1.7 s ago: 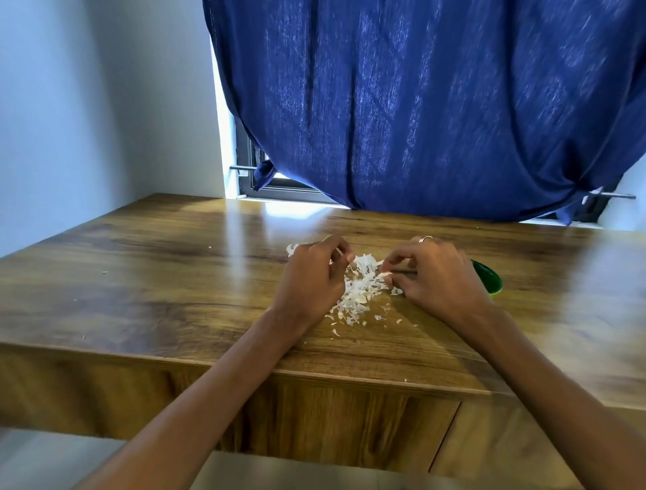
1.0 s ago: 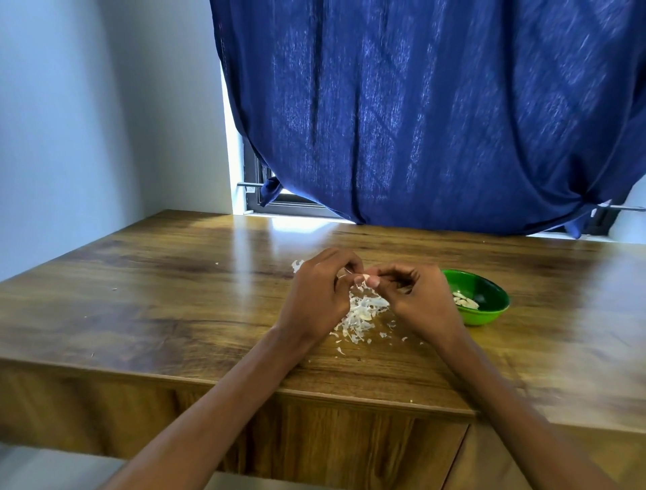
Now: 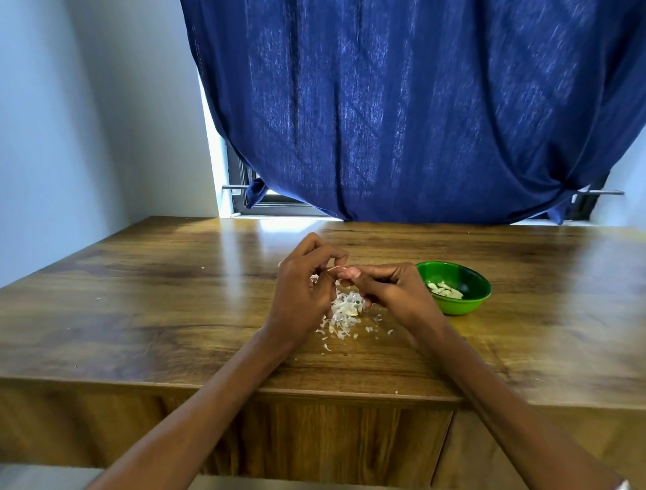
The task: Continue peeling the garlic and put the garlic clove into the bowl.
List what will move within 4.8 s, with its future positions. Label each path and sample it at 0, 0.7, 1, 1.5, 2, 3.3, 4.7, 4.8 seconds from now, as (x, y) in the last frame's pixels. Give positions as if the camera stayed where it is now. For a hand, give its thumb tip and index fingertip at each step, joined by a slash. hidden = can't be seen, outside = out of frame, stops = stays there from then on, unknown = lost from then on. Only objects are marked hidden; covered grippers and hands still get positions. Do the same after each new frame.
garlic clove: (344, 270) (356, 266) (362, 265) (359, 265) (357, 273) (349, 268) (352, 269) (354, 266)
left hand: (331, 268)/(349, 256) (331, 267)/(345, 262) (335, 277)/(351, 274) (346, 280)/(351, 265) (342, 271)/(350, 269) (327, 265)/(344, 260) (349, 270)/(348, 270) (351, 269)/(349, 268)
right hand: (350, 274)/(342, 269) (359, 268)/(351, 268) (364, 266)/(358, 262) (363, 266)/(362, 260) (355, 278)/(354, 273) (356, 276)/(351, 264) (356, 273)/(356, 269) (358, 271)/(358, 266)

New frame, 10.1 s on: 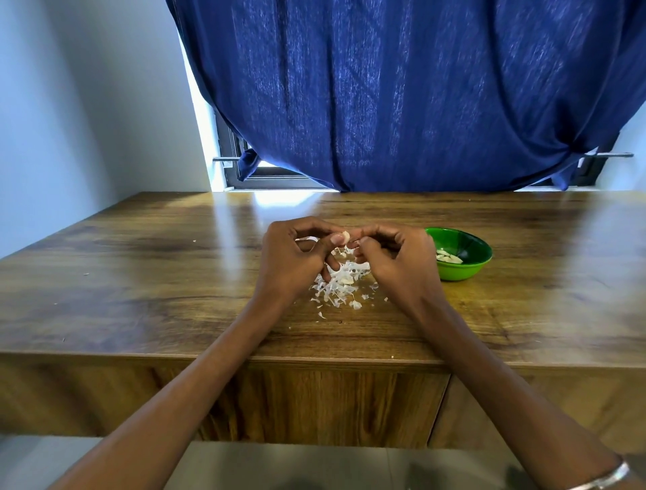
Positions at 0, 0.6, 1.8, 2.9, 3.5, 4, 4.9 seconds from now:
garlic clove: (345, 237) (345, 241) (348, 246) (345, 234) (329, 228) (336, 232) (343, 237)
left hand: (341, 236)/(341, 236) (340, 246)/(339, 241) (336, 245)/(349, 238) (337, 236)/(343, 223) (322, 229)/(330, 222) (335, 236)/(334, 230) (337, 238)/(340, 232)
right hand: (361, 237)/(350, 234) (351, 241)/(351, 238) (347, 250)/(352, 248) (352, 238)/(348, 240) (341, 265)/(344, 256) (341, 243)/(345, 229) (354, 236)/(350, 239)

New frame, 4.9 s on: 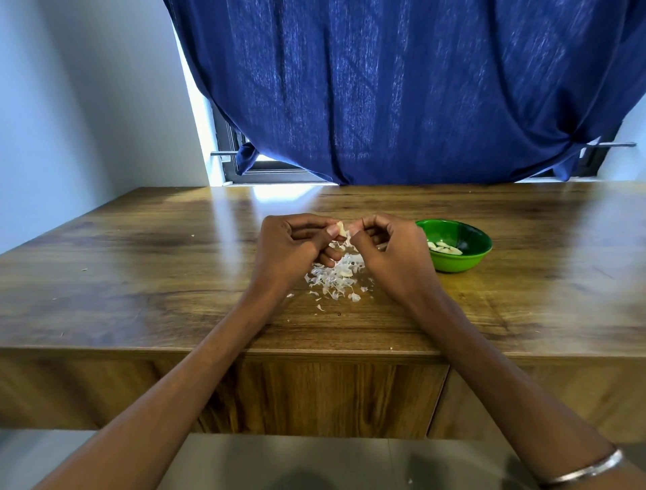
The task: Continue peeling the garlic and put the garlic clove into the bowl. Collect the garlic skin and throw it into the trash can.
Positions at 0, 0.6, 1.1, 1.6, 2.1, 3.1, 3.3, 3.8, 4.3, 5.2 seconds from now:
garlic clove: (341, 229) (342, 227) (339, 225) (344, 227) (422, 219) hidden hidden hidden hidden hidden
pile of white garlic skins: (336, 273) (336, 273) (336, 273) (336, 273) (336, 273) (336, 273) (324, 259) (324, 258) (322, 255) (314, 264)
left hand: (335, 231)/(338, 224) (337, 226)/(337, 224) (335, 226)/(335, 224) (343, 228)/(340, 228) (345, 234)/(348, 232) (279, 202)/(288, 215) (258, 207)/(262, 211) (267, 188)/(284, 200) (284, 193)/(308, 215) (293, 224)/(291, 220)
right hand: (353, 228)/(348, 232) (355, 240)/(343, 235) (346, 264)/(340, 245) (347, 226)/(350, 237) (426, 221)/(421, 212) (366, 242)/(349, 238) (361, 231)/(353, 221) (339, 205)/(336, 217) (333, 202)/(326, 219) (312, 232)/(321, 256)

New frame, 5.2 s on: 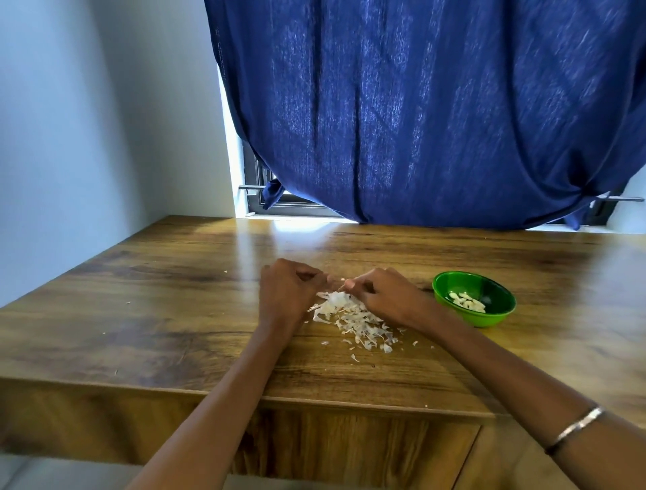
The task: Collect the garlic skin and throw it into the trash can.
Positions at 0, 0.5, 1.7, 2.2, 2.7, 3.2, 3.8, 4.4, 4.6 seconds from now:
pile of white garlic skins: (352, 317) (365, 317) (358, 319) (367, 320) (363, 318) (356, 319) (344, 314) (361, 301) (368, 291)
left hand: (327, 271)/(325, 267) (315, 264)/(332, 282) (343, 265)/(348, 306) (358, 259)/(365, 291) (337, 250)/(359, 272) (318, 250)/(353, 269) (278, 257)/(325, 264) (267, 271)/(319, 267) (270, 273)/(318, 263)
right hand: (345, 280)/(351, 302) (353, 258)/(347, 283) (361, 286)/(360, 287) (379, 305)/(389, 293) (379, 267)/(373, 298) (370, 291)/(382, 275) (320, 331)/(324, 295) (347, 292)/(358, 304) (356, 278)/(358, 299)

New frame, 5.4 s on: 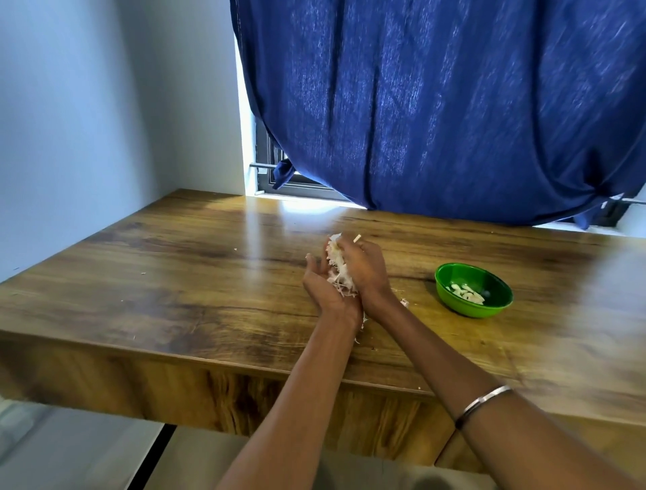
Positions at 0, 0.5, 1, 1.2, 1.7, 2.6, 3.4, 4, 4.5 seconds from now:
pile of white garlic skins: (340, 268) (340, 271) (343, 273) (342, 273) (316, 265) (296, 261) (304, 265) (320, 270) (321, 269)
small heap of garlic skin scraps: (402, 302) (402, 302) (402, 302) (402, 302) (364, 307) (359, 318) (384, 322) (367, 318) (367, 318)
left hand: (317, 254)/(340, 238) (318, 257)/(337, 235) (323, 253)/(344, 229) (320, 255)/(341, 232) (301, 247)/(321, 226) (281, 244)/(302, 223) (289, 247)/(312, 229) (305, 250)/(328, 232) (305, 249)/(328, 233)
right hand: (334, 242)/(327, 254) (341, 238)/(330, 253) (343, 227)/(334, 234) (371, 213)/(358, 216) (374, 290)/(381, 276) (328, 271)/(321, 283) (350, 330)/(339, 318) (372, 338)/(379, 307) (378, 326)/(383, 302)

